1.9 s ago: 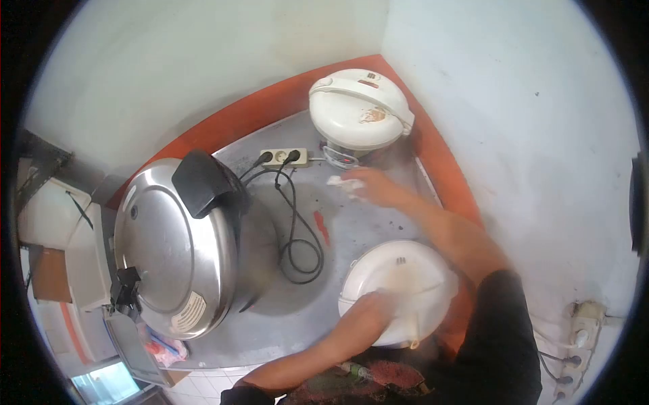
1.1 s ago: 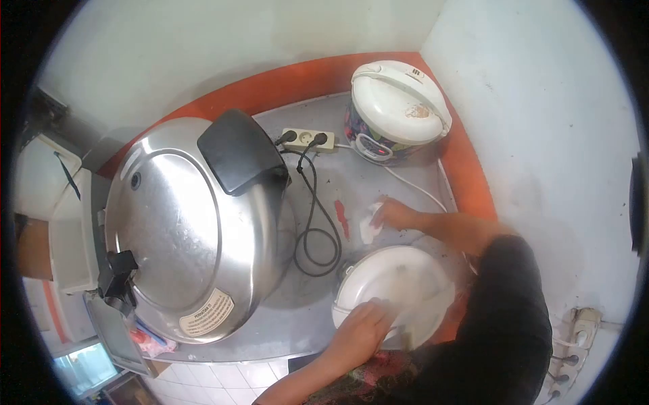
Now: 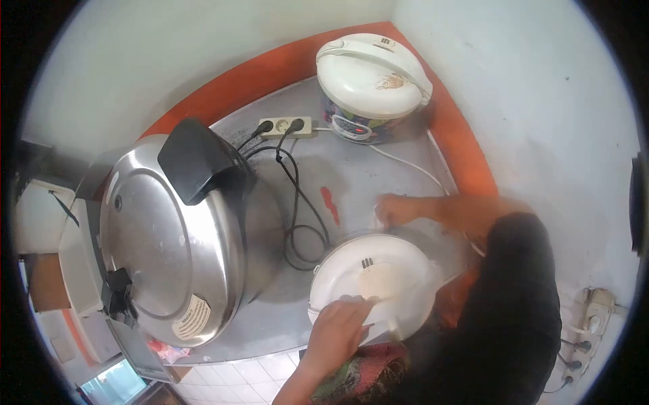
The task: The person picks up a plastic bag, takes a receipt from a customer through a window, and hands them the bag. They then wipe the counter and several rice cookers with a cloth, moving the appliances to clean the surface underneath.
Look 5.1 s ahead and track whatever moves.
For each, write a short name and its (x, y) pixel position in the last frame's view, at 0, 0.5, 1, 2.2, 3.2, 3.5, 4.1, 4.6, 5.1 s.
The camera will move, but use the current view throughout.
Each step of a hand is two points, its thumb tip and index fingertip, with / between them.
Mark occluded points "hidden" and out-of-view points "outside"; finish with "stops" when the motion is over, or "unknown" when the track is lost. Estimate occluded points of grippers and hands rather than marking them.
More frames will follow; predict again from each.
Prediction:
white wiping cloth: (380, 214) (367, 195) (392, 196) (390, 315) (366, 257) (403, 252) (465, 242) (467, 275) (432, 294)
white floral rice cooker with paddle on its lid: (373, 289) (377, 289) (378, 292) (375, 284) (408, 223) (397, 220) (380, 214) (377, 219) (377, 213)
left hand: (365, 328)/(376, 302) (369, 327)/(376, 301) (369, 328)/(378, 304) (375, 298)/(377, 289) (422, 215)/(417, 198) (407, 211)/(400, 194) (385, 209)/(378, 192) (384, 220)/(378, 200) (381, 216)/(374, 198)
right hand: (382, 220)/(382, 221) (379, 197)/(372, 200) (400, 195)/(398, 195) (396, 314)/(393, 306) (351, 270)/(367, 251) (399, 222)/(420, 210) (449, 230)/(468, 242) (461, 256)/(472, 270) (428, 286)/(439, 283)

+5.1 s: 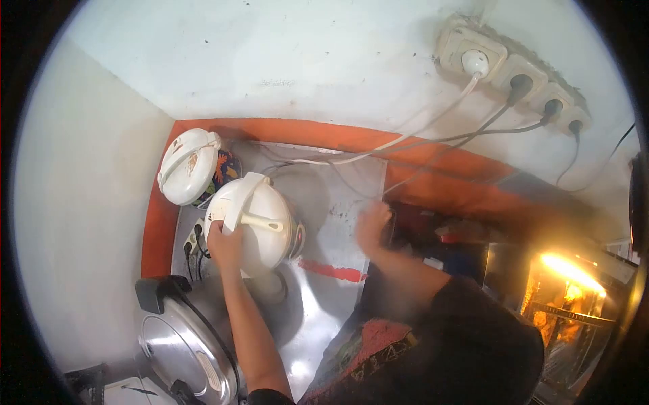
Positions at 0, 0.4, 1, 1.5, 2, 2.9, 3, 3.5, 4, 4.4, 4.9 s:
white wiping cloth: (373, 216) (322, 229) (399, 200) (300, 333) hidden hidden hidden hidden hidden (343, 268) (335, 220)
white floral rice cooker with paddle on its lid: (253, 226) (248, 228) (241, 229) stops
left hand: (237, 229)/(226, 226) (229, 229)/(220, 225) (255, 302)/(224, 289) (286, 346)/(272, 337) (306, 361)/(296, 353) (339, 383)/(334, 382) (339, 383)/(335, 382) (337, 379)/(333, 378) (337, 388)/(334, 386) (322, 371)/(320, 367) (230, 279)/(213, 265)
right hand: (363, 215)/(367, 204) (314, 249)/(311, 232) (385, 203)/(393, 198) (317, 338)/(305, 335) (295, 284)/(296, 277) (274, 403)/(273, 398) (274, 402)/(272, 397) (266, 392)/(265, 387) (329, 236)/(332, 231) (347, 258)/(341, 248) (337, 222)/(330, 212)

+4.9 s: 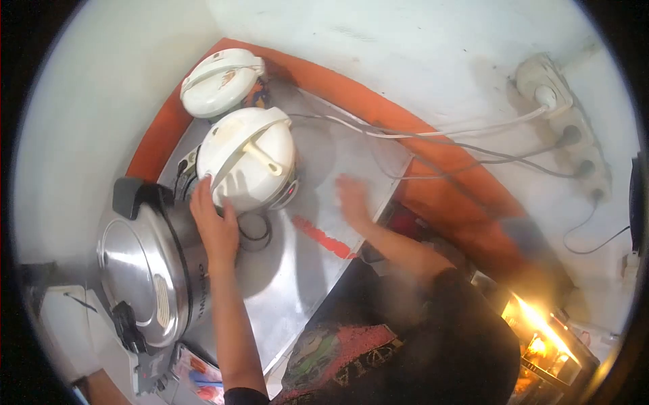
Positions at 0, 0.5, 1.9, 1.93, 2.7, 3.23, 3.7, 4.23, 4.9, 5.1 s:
white wiping cloth: (347, 188) (408, 191) (377, 207) (372, 213) (233, 336) (188, 305) (180, 264) (270, 268) (225, 364) (193, 344)
white floral rice cooker with paddle on its lid: (248, 162) (251, 160) (287, 139) stops
large stainless steel rice cooker: (152, 268) (152, 268) (157, 264) (157, 263) (176, 220) stops
left hand: (225, 203)/(213, 181) (223, 178)/(216, 159) (137, 337)/(122, 345) (137, 337)/(122, 344) (237, 374)/(216, 371) (296, 404)/(286, 404) (320, 404)/(314, 403) (314, 392)/(311, 388) (322, 402)/(319, 399) (342, 400)/(340, 397)
right hand: (348, 191)/(345, 179) (409, 192)/(414, 188) (373, 207)/(373, 199) (365, 215)/(366, 206) (241, 344)/(232, 344) (194, 312)/(187, 301) (178, 271)/(178, 264) (269, 275)/(271, 269) (231, 368)/(230, 367) (195, 346)/(192, 344)

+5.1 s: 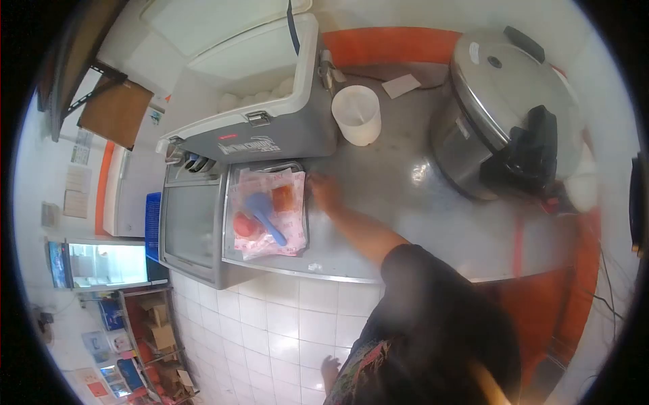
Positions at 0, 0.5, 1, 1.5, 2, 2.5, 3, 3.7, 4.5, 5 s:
white wiping cloth: (314, 180) (504, 232) (347, 239) (541, 263) (556, 264) (571, 266) (571, 278) hidden hidden hidden
left hand: (335, 362)/(337, 357) (339, 353)/(340, 347) (321, 340)/(323, 329) (322, 324)/(320, 319) (339, 296)/(337, 289) unknown
right hand: (315, 185)/(313, 179) (500, 224)/(508, 218) (348, 245)/(348, 241) (538, 262)/(538, 261) (552, 265)/(554, 262) (569, 265)/(569, 265) (572, 278)/(571, 281) (526, 291)/(522, 290) (448, 289)/(442, 286) unknown

